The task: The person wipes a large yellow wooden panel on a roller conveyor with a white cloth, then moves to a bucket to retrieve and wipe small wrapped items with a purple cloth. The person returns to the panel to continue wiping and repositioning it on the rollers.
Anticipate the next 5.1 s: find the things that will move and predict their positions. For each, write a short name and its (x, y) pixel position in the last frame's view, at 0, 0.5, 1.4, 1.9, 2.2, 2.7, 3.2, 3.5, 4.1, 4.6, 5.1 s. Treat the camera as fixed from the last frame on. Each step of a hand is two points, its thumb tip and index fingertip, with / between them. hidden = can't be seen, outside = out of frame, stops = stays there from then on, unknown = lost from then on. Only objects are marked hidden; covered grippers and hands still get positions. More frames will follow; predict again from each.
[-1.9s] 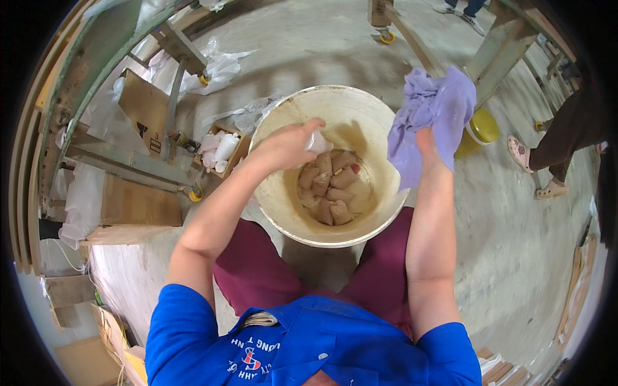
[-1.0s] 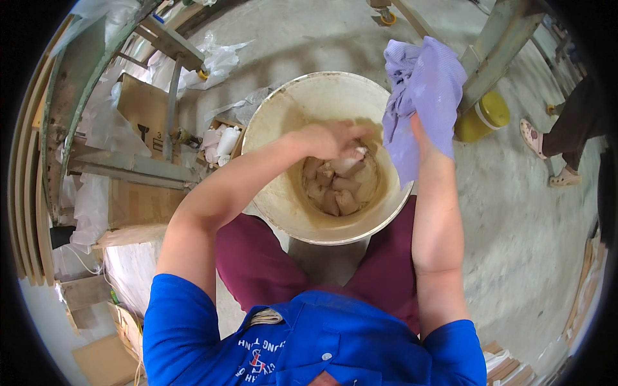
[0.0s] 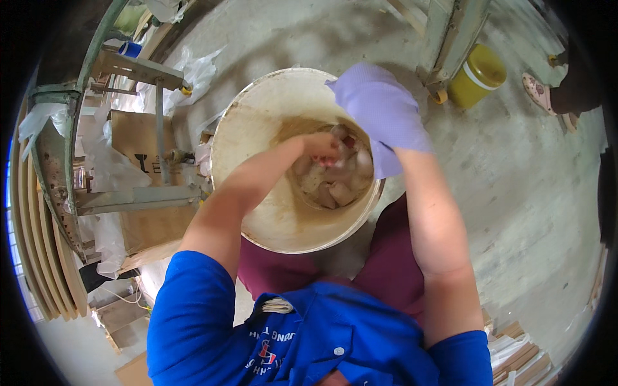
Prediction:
purple cloth: (380, 111) (376, 109) (379, 108) (372, 109) (388, 133) (374, 143) hidden hidden hidden hidden hidden
small pale pink filled plastic pouch: (363, 160) (363, 160) (363, 160) (358, 167) (354, 172) (346, 182) (243, 113) (238, 84) (219, 78) (215, 85) (220, 86)
left hand: (337, 158)/(331, 161) (318, 170)/(314, 170) (310, 187)/(303, 182) (365, 175)/(372, 170) (364, 177)/(369, 174) (346, 175)/(346, 172) (214, 89)/(244, 83) (195, 60)/(229, 49) (178, 71)/(204, 55) (176, 72)/(203, 55) (172, 71)/(205, 55)
right hand: (343, 90)/(353, 91) (350, 84)/(357, 91) (338, 83)/(349, 85) (338, 85)/(352, 90) (347, 84)/(358, 87) (361, 65)/(362, 62) (555, 63)/(531, 10) (539, 49)/(529, 31) (339, 40)/(328, 40) (326, 51)/(318, 53) (376, 25)/(367, 27)

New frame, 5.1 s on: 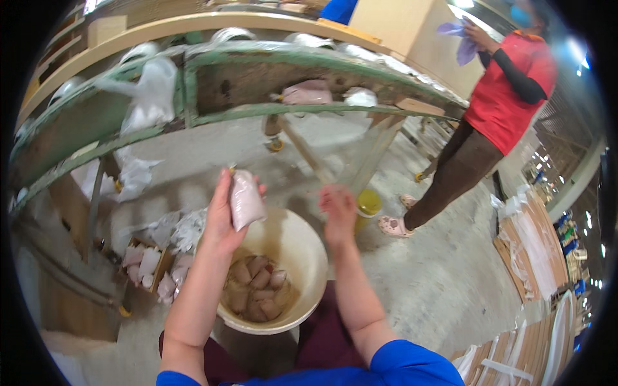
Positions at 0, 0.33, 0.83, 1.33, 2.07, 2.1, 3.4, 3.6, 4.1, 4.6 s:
purple cloth: (464, 41) (464, 41) (464, 41) (464, 41) (464, 41) (480, 138) (288, 262) (290, 252) (286, 243) (294, 240)
small pale pink filled plastic pouch: (245, 199) (250, 197) (249, 196) (249, 201) (243, 203) (244, 203) (223, 234) (207, 218) (217, 183) (333, 199)
left hand: (223, 170)/(245, 173) (234, 167)/(258, 167) (235, 168)/(257, 167) (238, 171)/(254, 167) (229, 171)/(245, 166) (230, 172)/(246, 167) (204, 206)/(214, 203) (187, 184)/(200, 176) (215, 202)/(224, 203) (229, 218)/(240, 217)
right hand: (331, 187)/(325, 187) (390, 172)/(384, 173) (398, 166)/(390, 167) (402, 170)/(392, 167) (477, 160)/(478, 152) (477, 155)/(479, 148) (311, 201)/(285, 196) (337, 213)/(309, 209) (334, 215)/(308, 219) (328, 182)/(298, 189)

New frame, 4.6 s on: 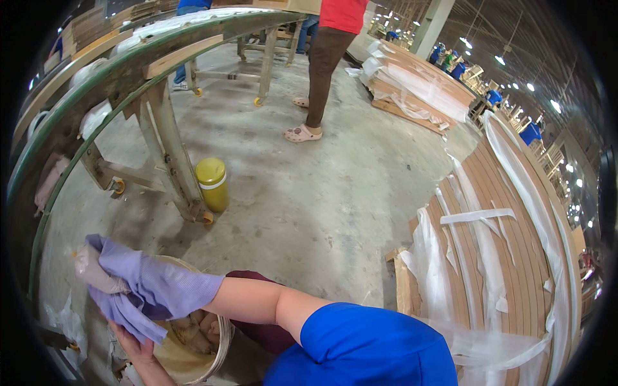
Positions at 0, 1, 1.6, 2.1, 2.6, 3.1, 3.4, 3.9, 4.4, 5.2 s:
purple cloth: (150, 288) (141, 308) (138, 280) (130, 298) (125, 293) (130, 290) (131, 300) (139, 291) (128, 289) (136, 288)
small pale pink filled plastic pouch: (97, 270) (106, 308) (101, 295) (108, 313) (102, 313) (109, 310) (103, 319) (103, 311) (104, 312) (126, 316)
left hand: (116, 306)/(123, 294) (106, 305)/(91, 296) (101, 314)/(105, 302) (100, 324)/(103, 307) (95, 324)/(104, 305) (97, 314)/(103, 301) (91, 322)/(96, 309) (92, 325)/(93, 310) (92, 323)/(96, 305) (102, 314)/(117, 304)
right hand: (95, 249)/(91, 271) (118, 261)/(112, 261) (111, 290)/(103, 280) (91, 303)/(94, 305) (99, 311)/(96, 302) (110, 298)/(96, 290) (111, 319)/(102, 310) (109, 311)/(107, 301) (91, 302)/(94, 295) (106, 308)/(101, 302)

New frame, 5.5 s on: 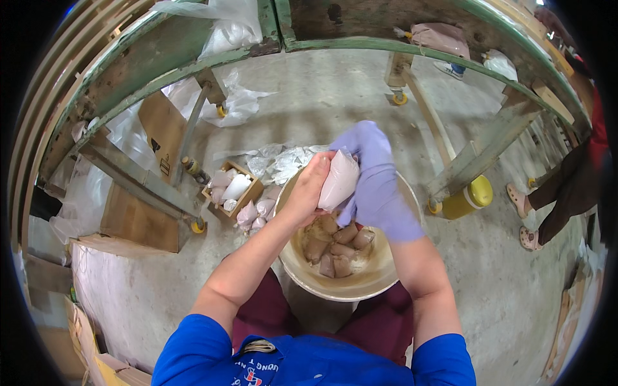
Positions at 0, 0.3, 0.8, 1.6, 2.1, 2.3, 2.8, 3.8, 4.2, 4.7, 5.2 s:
purple cloth: (377, 181) (373, 182) (372, 183) (374, 182) (367, 178) (387, 176) (380, 183) (381, 181) (380, 183) (374, 182) (397, 173)
small pale pink filled plastic pouch: (338, 180) (327, 182) (327, 181) (328, 166) (313, 159) (330, 166) (337, 173) (333, 168) (333, 170) (328, 177) (346, 175)
left hand: (320, 153)/(340, 160) (316, 153)/(336, 161) (330, 165)/(334, 156) (337, 168)/(331, 156) (329, 165)/(318, 151) (336, 173)/(326, 155) (347, 191)/(336, 168) (343, 180)/(333, 160) (348, 185)/(336, 164) (346, 187)/(333, 165) (351, 188)/(341, 167)
right hand: (333, 152)/(335, 147) (332, 153)/(330, 148) (338, 157)/(333, 145) (337, 161)/(338, 153) (339, 152)/(336, 147) (358, 141)/(356, 138) (351, 146)/(350, 144) (348, 146)/(351, 142) (342, 156)/(346, 147) (343, 155)/(342, 148) (377, 139)/(377, 147)

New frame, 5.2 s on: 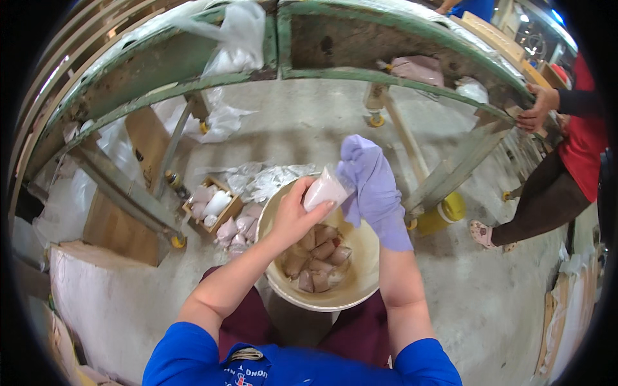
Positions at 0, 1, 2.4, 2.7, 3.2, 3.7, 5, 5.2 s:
purple cloth: (373, 190) (358, 196) (360, 191) (350, 187) (337, 206) (324, 211) (334, 210) (332, 201)
small pale pink filled plastic pouch: (325, 192) (313, 175) (318, 181) (286, 175) (290, 172) (272, 167) (264, 162) (264, 163)
left hand: (330, 204)/(320, 185) (313, 188)/(295, 157) (305, 170)/(320, 164) (284, 157)/(304, 158) (278, 162)/(308, 156) (261, 161)/(293, 154) (245, 155)/(270, 146) (248, 154)/(272, 143)
right hand: (354, 160)/(354, 167) (344, 161)/(341, 155) (357, 149)/(341, 149) (329, 162)/(322, 164) (314, 167)/(307, 166) (297, 177)/(291, 177) (301, 192)/(305, 187) (312, 170)/(308, 163)

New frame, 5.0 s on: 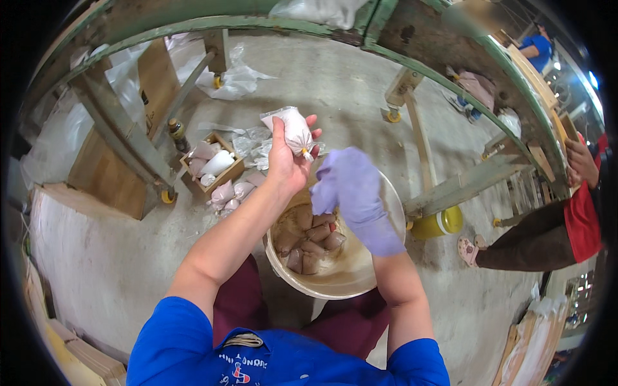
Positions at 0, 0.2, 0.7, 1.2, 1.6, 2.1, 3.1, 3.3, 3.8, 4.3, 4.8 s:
purple cloth: (354, 195) (357, 186) (376, 192) (379, 183) (382, 200) (410, 214) (396, 161) (340, 175) (366, 169) (372, 170) (361, 170)
small pale pink filled plastic pouch: (292, 130) (293, 131) (340, 156) (347, 175) (332, 165) (351, 189) (333, 158) (337, 161) (345, 170) (349, 171) (336, 154)
left hand: (274, 118)/(300, 114) (279, 117)/(305, 112) (339, 147)/(345, 145) (356, 182)/(346, 154) (341, 171)/(336, 145) (356, 203)/(362, 168) (323, 138)/(328, 138) (327, 152)/(327, 143) (333, 156)/(333, 141) (338, 156)/(337, 145) (327, 136)/(336, 131)
right hand: (324, 170)/(328, 165) (345, 150)/(338, 141) (352, 150)/(348, 146) (359, 152)/(359, 148) (352, 179)/(352, 180) (378, 227)/(386, 221) (384, 177)/(391, 156) (335, 169)/(345, 147) (374, 154)/(372, 142) (381, 153)/(378, 144) (365, 159)/(365, 144)

